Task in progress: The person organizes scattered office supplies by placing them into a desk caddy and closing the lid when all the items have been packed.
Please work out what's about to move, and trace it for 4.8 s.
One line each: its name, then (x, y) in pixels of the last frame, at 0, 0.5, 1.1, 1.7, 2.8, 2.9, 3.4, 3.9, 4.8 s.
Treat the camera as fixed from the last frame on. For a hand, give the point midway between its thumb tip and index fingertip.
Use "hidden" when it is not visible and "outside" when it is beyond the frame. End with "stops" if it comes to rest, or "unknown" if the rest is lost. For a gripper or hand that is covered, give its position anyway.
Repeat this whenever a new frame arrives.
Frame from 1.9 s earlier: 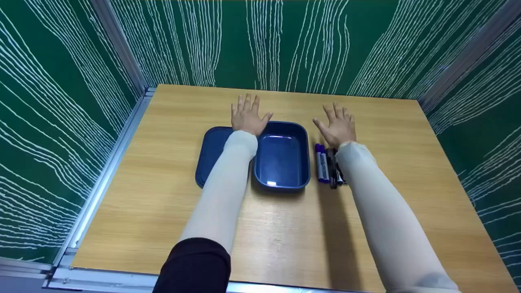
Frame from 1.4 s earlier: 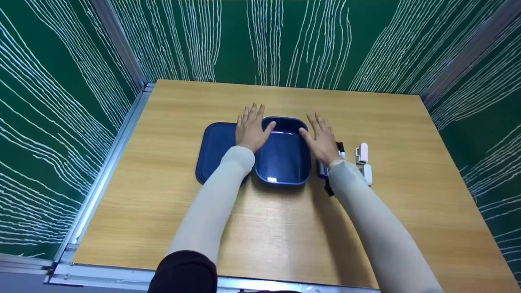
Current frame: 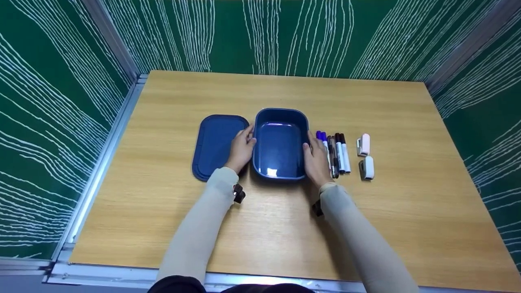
white marker with blue cap: (320, 141) (320, 141) (320, 141) hidden (312, 145) (311, 145) (308, 145) (310, 145) (315, 145)
right hand: (318, 135) (317, 135) (318, 135) (325, 135) (329, 152) (330, 152) (329, 153) (329, 153) (332, 143)

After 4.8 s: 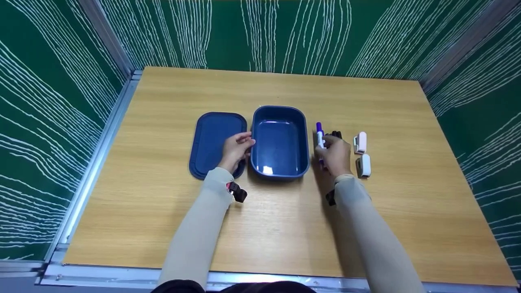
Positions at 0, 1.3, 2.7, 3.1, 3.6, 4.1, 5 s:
white marker with blue cap: (321, 144) (315, 139) (286, 139) (274, 140) (267, 142) (262, 146) (260, 151)
right hand: (330, 141) (325, 137) (295, 138) (284, 138) (278, 141) (273, 145) (271, 151)

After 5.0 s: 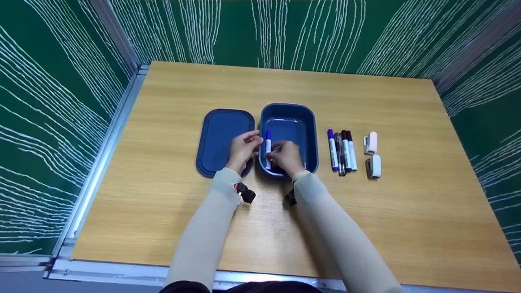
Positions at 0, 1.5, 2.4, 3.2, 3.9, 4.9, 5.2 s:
right hand: (279, 150) (311, 122) (340, 142) (343, 143) (343, 143) (340, 136) (341, 135)

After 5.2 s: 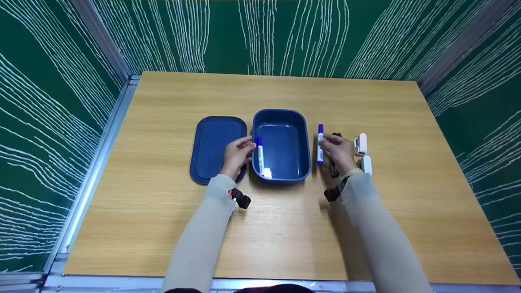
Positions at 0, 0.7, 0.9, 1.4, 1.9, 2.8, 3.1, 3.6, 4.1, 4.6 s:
white marker with blue cap: (320, 145) (316, 144) (314, 143) (309, 143) (304, 142) (278, 147) (272, 152) (269, 155) (267, 157) (266, 158)
right hand: (332, 137) (328, 137) (326, 136) (320, 136) (314, 134) (289, 141) (282, 144) (280, 148) (277, 152) (276, 155)

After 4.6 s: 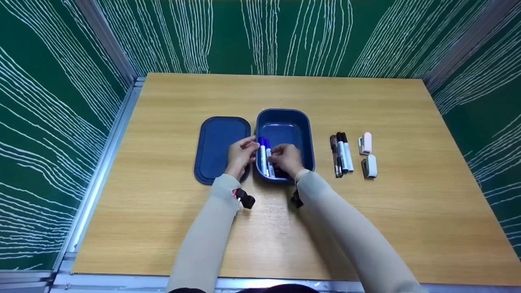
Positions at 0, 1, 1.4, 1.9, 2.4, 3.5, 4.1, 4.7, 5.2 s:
thin black pen: (335, 156) (335, 156) (335, 156) (335, 156) (332, 144) (332, 145) (331, 145) (329, 142) (329, 139)
right hand: (279, 155) (283, 151) (308, 119) (345, 132) (343, 148) (344, 148) (341, 147) (340, 132) (341, 129)

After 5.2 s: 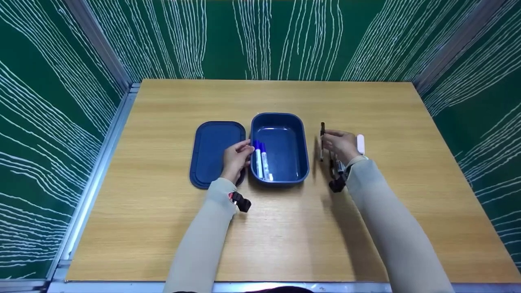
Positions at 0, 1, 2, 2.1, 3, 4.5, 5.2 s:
thin black pen: (322, 142) (315, 139) (293, 142) (290, 142) (280, 148) (270, 159) (269, 160)
right hand: (334, 132) (326, 130) (304, 131) (301, 132) (291, 137) (280, 152) (279, 153)

